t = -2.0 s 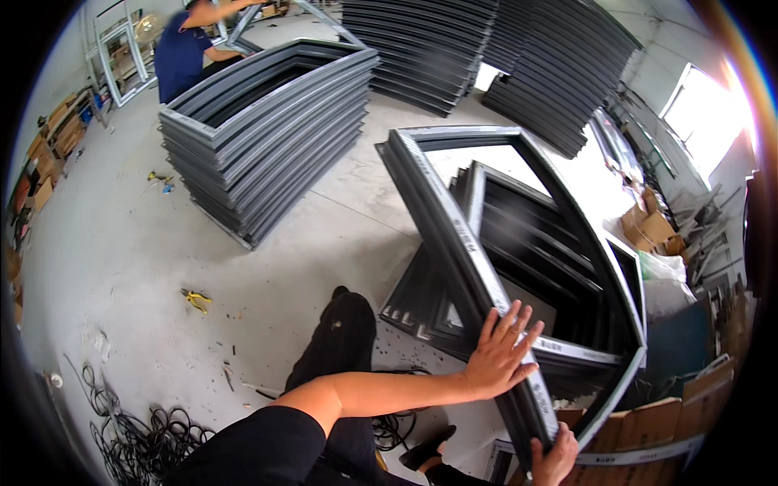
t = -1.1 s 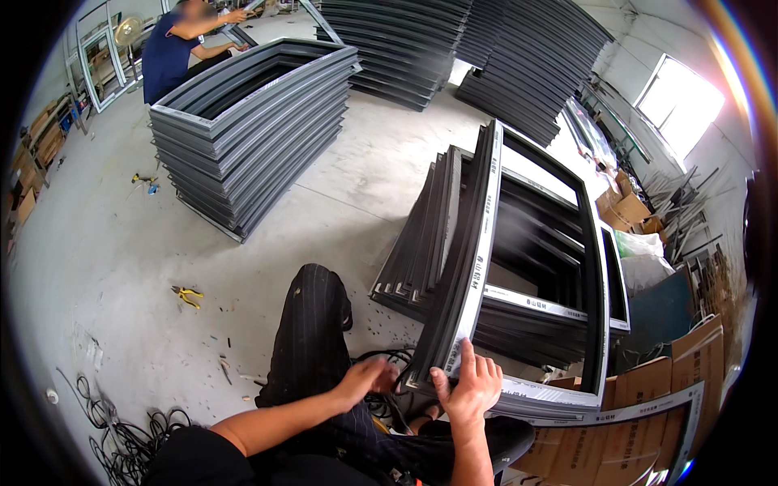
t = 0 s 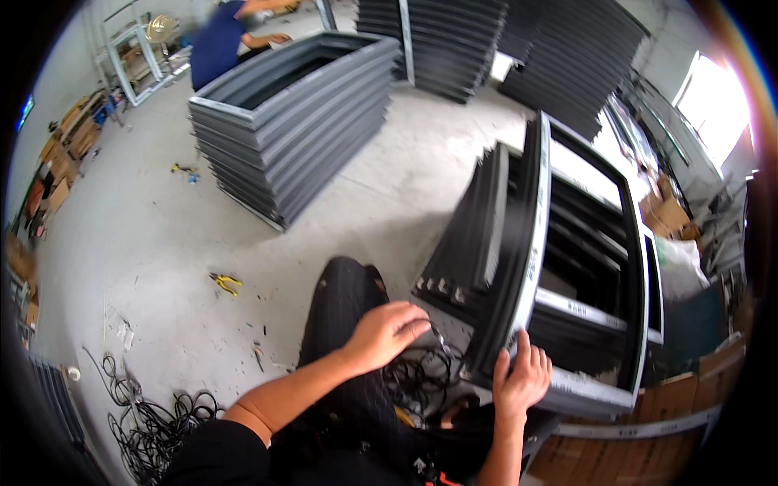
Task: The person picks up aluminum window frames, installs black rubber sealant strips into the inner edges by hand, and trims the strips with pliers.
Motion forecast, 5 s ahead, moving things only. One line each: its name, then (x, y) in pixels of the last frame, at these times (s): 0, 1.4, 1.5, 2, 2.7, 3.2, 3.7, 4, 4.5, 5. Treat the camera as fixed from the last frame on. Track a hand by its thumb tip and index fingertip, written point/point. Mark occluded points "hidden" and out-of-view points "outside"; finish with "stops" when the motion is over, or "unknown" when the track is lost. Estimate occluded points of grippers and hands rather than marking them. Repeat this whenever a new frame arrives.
orange-handled pliers: (438, 475) (479, 444) (489, 428) (483, 419) (473, 406) (471, 401) (469, 398) (468, 396) (472, 444) hidden
black rubber sealant strip: (422, 371) (437, 353) (429, 357) (414, 355) (417, 342) (411, 331) (408, 327) (411, 329) (420, 334) (409, 364)
left hand: (425, 327)/(422, 321) (445, 380)/(445, 391) (446, 380)/(446, 392) (450, 380)/(451, 390) (450, 384)/(450, 393) (449, 383)/(444, 389) (445, 382)/(441, 379) (444, 382)/(441, 379) (442, 378)/(436, 381) (455, 378)/(457, 388)
right hand: (504, 351)/(525, 331) (480, 439)/(468, 434) (493, 430)/(472, 425) (451, 446)/(433, 443) (469, 433)/(481, 403) (472, 432)/(476, 403) (472, 425)/(473, 395) (471, 420)/(472, 394) (469, 458)/(476, 438) (444, 456)/(460, 433)

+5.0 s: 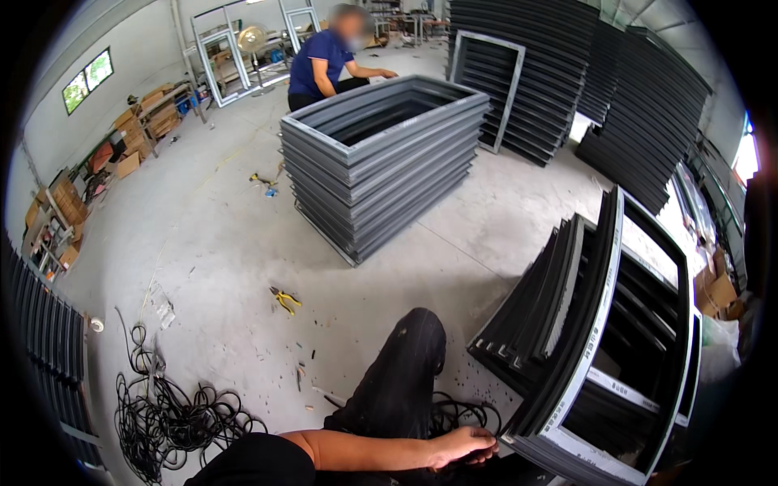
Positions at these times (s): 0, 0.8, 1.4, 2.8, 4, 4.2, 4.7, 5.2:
dark gray aluminum window frame with white tape: (622, 346) (622, 346) (622, 346) (622, 346) (625, 346) (618, 343) (577, 320) (576, 324)
black rubber sealant strip: (464, 419) (462, 415) (464, 434) (491, 439) (530, 454) (527, 444) (478, 375) (493, 398)
left hand: (496, 440)/(495, 450) (517, 415)/(513, 422) (515, 421)/(506, 423) (499, 432)/(493, 440) (504, 445)/(504, 443) (492, 419)/(492, 417) (467, 261)/(464, 271) (473, 242)/(472, 255)
right hand: outside (491, 470)/(486, 468) (483, 461)/(474, 467) (519, 456)/(526, 451) (607, 456)/(615, 450) (585, 452)/(594, 450) (483, 409)/(492, 392) (505, 468)/(508, 460)

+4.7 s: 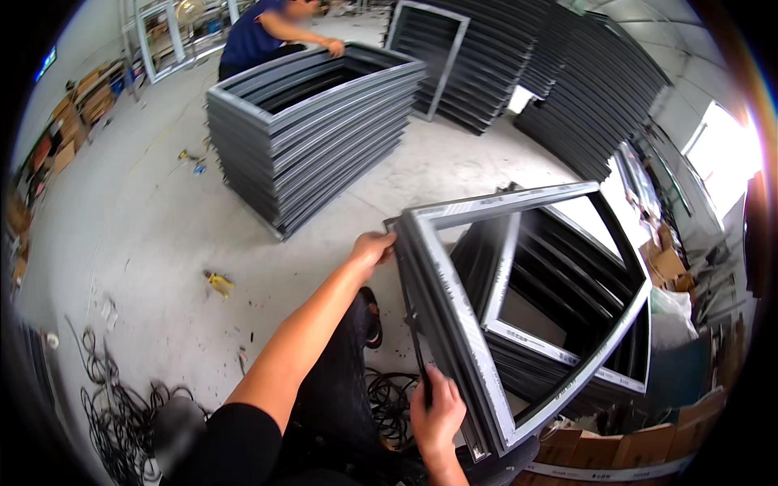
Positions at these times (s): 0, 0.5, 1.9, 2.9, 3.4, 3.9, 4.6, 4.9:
dark gray aluminum window frame with white tape: (517, 292) (516, 297) (516, 307) stops
black rubber sealant strip: (416, 352) (434, 376) (387, 344) (303, 392) (284, 372) (378, 413) (383, 394) (399, 368)
left hand: (395, 232)/(393, 243) (402, 212)/(400, 226) unknown
right hand: (425, 389)/(431, 371) (457, 449)/(460, 441) (357, 359)/(350, 365) unknown

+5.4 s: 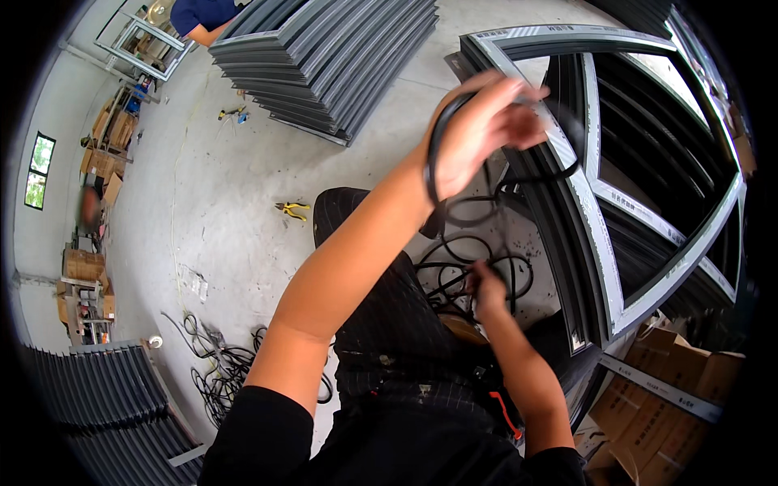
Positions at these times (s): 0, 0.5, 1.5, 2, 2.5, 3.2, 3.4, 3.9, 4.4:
black rubber sealant strip: (484, 237) (491, 279) (496, 287) (552, 346) (493, 299) (569, 326) (590, 332) (597, 356) (597, 331)
left hand: (508, 85)/(533, 104) (476, 321)/(464, 308) (595, 301)/(590, 306) (476, 331)/(461, 314) (588, 311)/(576, 324) (493, 339)/(484, 324) (491, 311)/(487, 297) (637, 379)/(629, 374) (508, 338)/(500, 315)
right hand: (480, 261)/(470, 271) (610, 280)/(602, 270) (548, 326)/(542, 321) (710, 384)/(708, 377) (586, 356)/(585, 346) (670, 343)/(666, 335) (695, 377)/(693, 362) (566, 354)/(561, 345) (672, 343)/(661, 335)

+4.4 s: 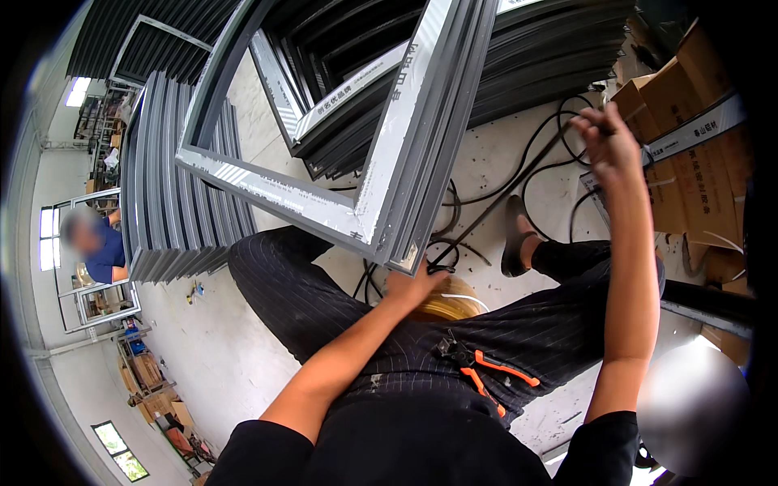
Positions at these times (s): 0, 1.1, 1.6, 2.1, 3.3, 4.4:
black rubber sealant strip: (511, 188) (376, 254) (375, 252) (366, 263) (480, 200) (518, 167)
left hand: (446, 274)/(425, 261) (462, 242)/(454, 235) (448, 216)/(443, 217) (491, 212)/(478, 188) (433, 282)/(421, 281) (432, 271)/(422, 261)
right hand: (610, 103)/(587, 112) (526, 136)/(521, 147) (574, 113)/(569, 115) (540, 123)/(527, 128) (612, 72)/(611, 77) (634, 65)/(613, 64)

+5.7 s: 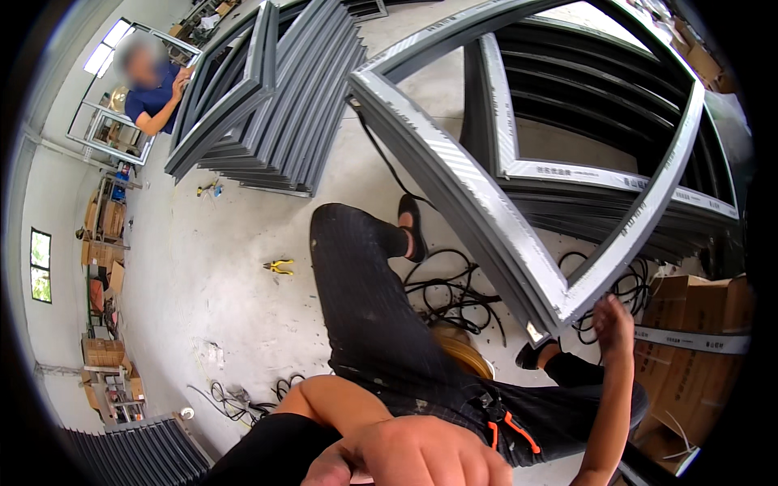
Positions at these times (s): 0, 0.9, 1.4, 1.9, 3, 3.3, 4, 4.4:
dark gray aluminum window frame with white tape: (541, 140) (541, 140) (541, 140) (541, 140) (541, 140) (541, 140) (547, 117) (550, 117)
black rubber sealant strip: (459, 295) (411, 301) (411, 301) (411, 301) (425, 283) (437, 274) (451, 243) (459, 244)
left hand: (293, 479)/outside (191, 396)/outside (169, 412)/outside (177, 378)/(208, 482) (431, 270)/(449, 277) (386, 168)/(398, 179) (374, 108)/(386, 119) (389, 121)/(396, 132)
right hand: (614, 294)/(608, 295) (495, 402)/(507, 384) (502, 418)/(510, 407) (521, 421)/(529, 417) (437, 352)/(457, 303) (488, 350)/(502, 325) (554, 362)/(557, 344) (551, 361)/(556, 342)

